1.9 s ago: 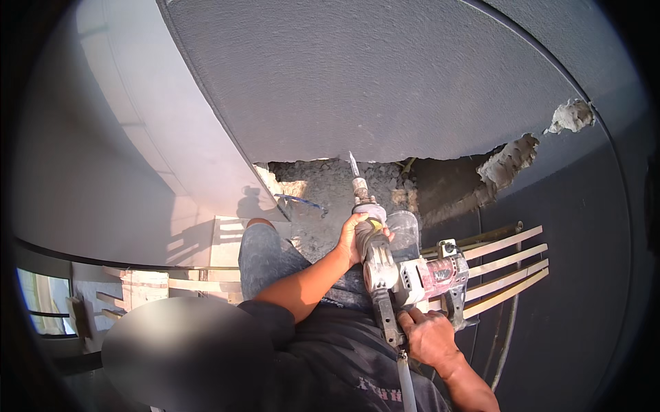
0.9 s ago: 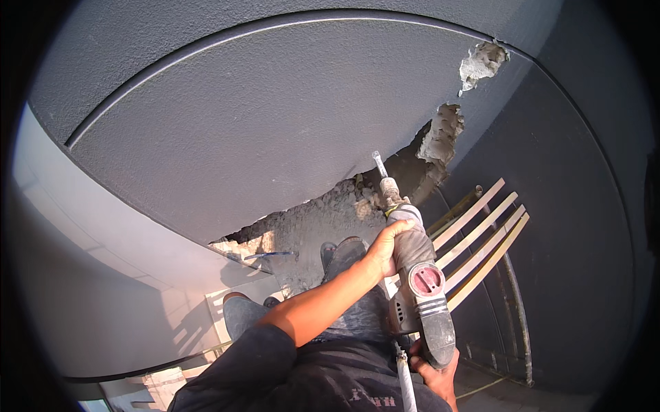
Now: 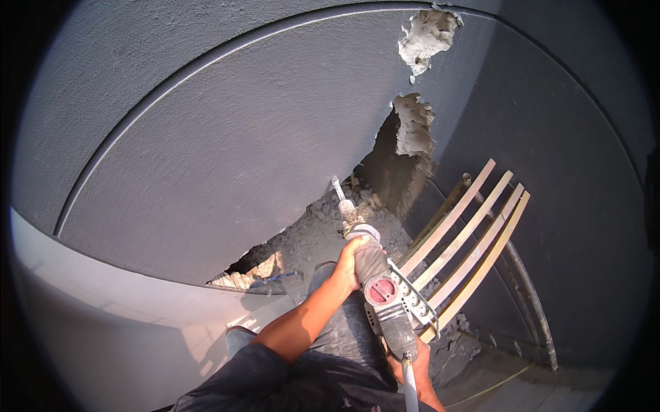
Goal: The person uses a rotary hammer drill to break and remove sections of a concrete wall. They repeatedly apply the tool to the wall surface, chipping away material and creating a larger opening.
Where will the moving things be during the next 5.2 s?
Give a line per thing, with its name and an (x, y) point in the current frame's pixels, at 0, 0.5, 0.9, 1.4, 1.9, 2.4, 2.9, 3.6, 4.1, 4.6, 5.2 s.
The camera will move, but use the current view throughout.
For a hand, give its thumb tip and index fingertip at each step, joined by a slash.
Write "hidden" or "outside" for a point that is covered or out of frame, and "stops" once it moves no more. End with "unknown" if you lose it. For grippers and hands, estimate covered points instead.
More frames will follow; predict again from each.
grey rotary hammer drill: (379, 288) (385, 281) (384, 272) (387, 275) (377, 262) (396, 295) (390, 286) (389, 273) (388, 273) (384, 268) (380, 266)
left hand: (366, 236)/(377, 244) (368, 232)/(377, 239) (368, 224)/(377, 232) (370, 230)/(378, 236) (355, 219)/(365, 226) (378, 248)/(382, 253) (367, 241)/(369, 244) (365, 230)/(369, 234) (362, 229)/(366, 233) (359, 223)/(365, 228) (357, 219)/(362, 224)
right hand: (388, 353)/(395, 338) (396, 340)/(402, 329) (396, 337)/(400, 325) (400, 337)/(404, 325) (392, 321)/(394, 312) (416, 361)/(416, 350) (408, 347)/(412, 339) (418, 333)/(417, 327) (417, 328)/(416, 323) (413, 327)/(414, 317) (410, 329)/(411, 313)

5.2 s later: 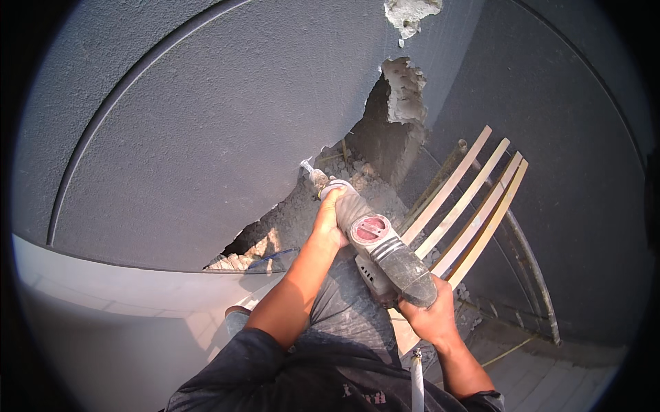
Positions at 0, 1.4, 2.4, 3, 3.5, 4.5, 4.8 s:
grey rotary hammer drill: (369, 235) (370, 232) (366, 231) (329, 196) (374, 271) stops
left hand: (343, 186)/(350, 192) (341, 185)/(351, 192) (338, 184)/(347, 191) (302, 159)/(319, 164) (341, 226)/(350, 231) (346, 221)/(346, 225) (340, 216)/(340, 226)
right hand: (402, 302)/(404, 285) (403, 290)/(404, 279) (396, 286)/(397, 275) (352, 245)/(365, 232) (410, 330)/(409, 319) stops

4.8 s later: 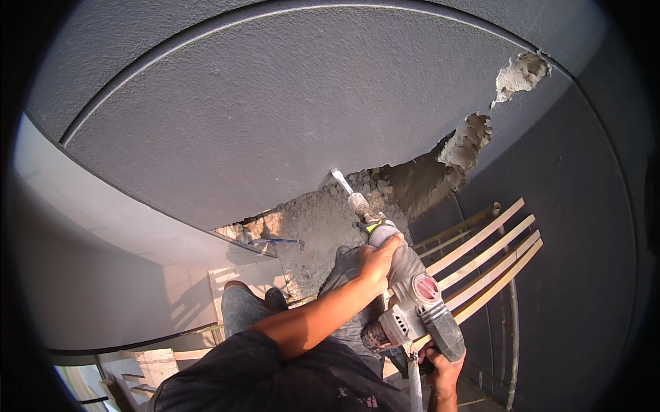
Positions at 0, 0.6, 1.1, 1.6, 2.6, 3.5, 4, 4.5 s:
grey rotary hammer drill: (415, 287) (408, 285) (406, 283) (405, 280) (401, 282) (399, 272) stops
left hand: (399, 234)/(388, 241) (392, 229)/(383, 238) (390, 228)/(389, 234) (389, 224)/(387, 231) (384, 223)/(383, 228) stops
right hand: (431, 352)/(430, 341) (422, 354)/(421, 346) (420, 353)/(417, 347) (413, 354)/(413, 349) (411, 350)/(412, 345) (418, 340)/(416, 334) (423, 339)/(421, 329) (420, 339)/(417, 327)

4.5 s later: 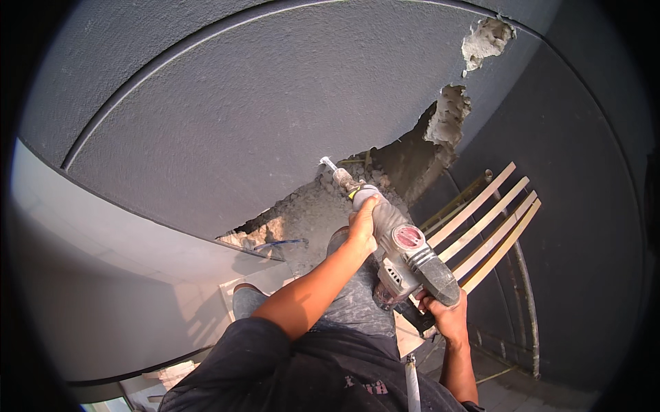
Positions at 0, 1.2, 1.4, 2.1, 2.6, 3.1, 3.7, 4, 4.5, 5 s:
grey rotary hammer drill: (402, 240) (413, 228) (405, 242) (413, 243) (408, 237) (406, 241) (408, 249) (415, 246) (423, 232) (400, 243)
left hand: (375, 196)/(376, 201) (382, 186)/(383, 194) (380, 195)/(384, 201) (388, 196)/(388, 203) (384, 192)/(384, 198) (381, 194)/(383, 199) (382, 204)/(385, 210) (387, 203)/(389, 208) (395, 192)/(398, 199) (378, 195)/(387, 205)
right hand: (429, 302)/(424, 291) (448, 288)/(441, 277) (434, 301)/(430, 287) (438, 297)/(436, 286) (436, 293)/(432, 283) (433, 294)/(429, 288) (432, 310)/(429, 304) (439, 304)/(434, 298) (460, 290)/(454, 280) (427, 313)/(426, 304)

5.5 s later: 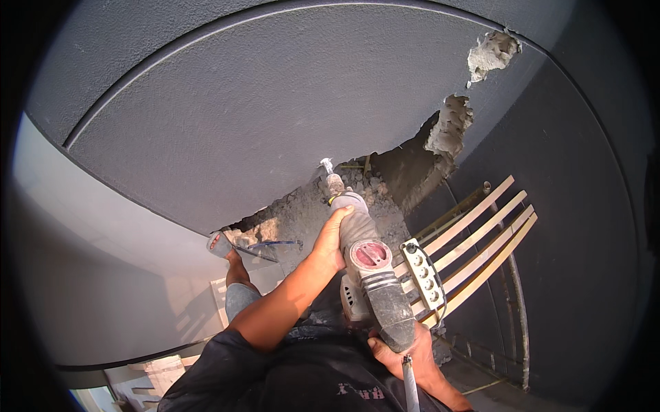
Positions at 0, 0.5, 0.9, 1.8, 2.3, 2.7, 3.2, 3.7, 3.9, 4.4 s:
grey rotary hammer drill: (368, 260) (441, 294) (419, 272) (420, 258) (422, 256) (421, 256) (425, 252) (421, 253) stops
left hand: (352, 207)/(361, 213) (425, 242)/(426, 248) (403, 225)/(402, 230) (402, 212)/(399, 219) (402, 208)/(399, 215) (402, 208)/(400, 217) (404, 207)/(404, 213) (400, 206)/(401, 212) stops
right hand: (373, 344)/(380, 330) (459, 361)/(455, 350) (435, 333)/(434, 328) (438, 315)/(438, 311) (442, 310)/(441, 304) (443, 310)/(442, 305) (451, 305)/(448, 295) (444, 311)/(442, 305) stops

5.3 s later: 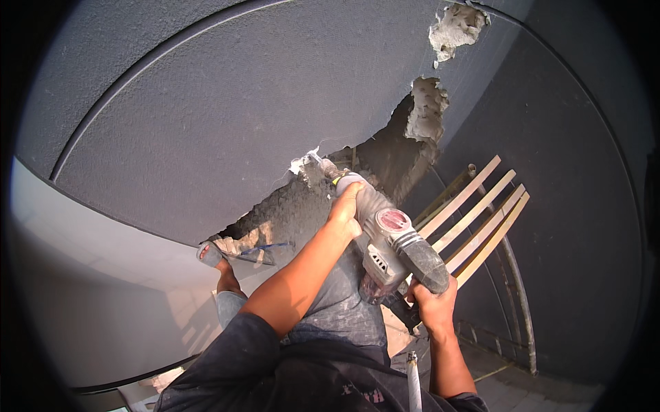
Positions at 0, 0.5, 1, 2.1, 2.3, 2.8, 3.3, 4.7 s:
grey rotary hammer drill: (388, 228) (386, 227) (381, 226) (381, 229) (379, 240) (404, 264) (405, 243) (393, 227)
left hand: (364, 179)/(365, 189) (360, 179)/(363, 186) (356, 178)/(360, 185) (359, 187)/(364, 191) (358, 198)/(366, 205) (386, 221)/(389, 227) (392, 195)/(389, 199) (380, 179)/(382, 186)
right hand: (416, 283)/(415, 280) (412, 280)/(412, 277) (408, 279)/(407, 275) (404, 287)/(404, 278) (406, 300)/(407, 292) (424, 326)/(423, 318) (417, 307)/(417, 297) (403, 286)/(407, 278)

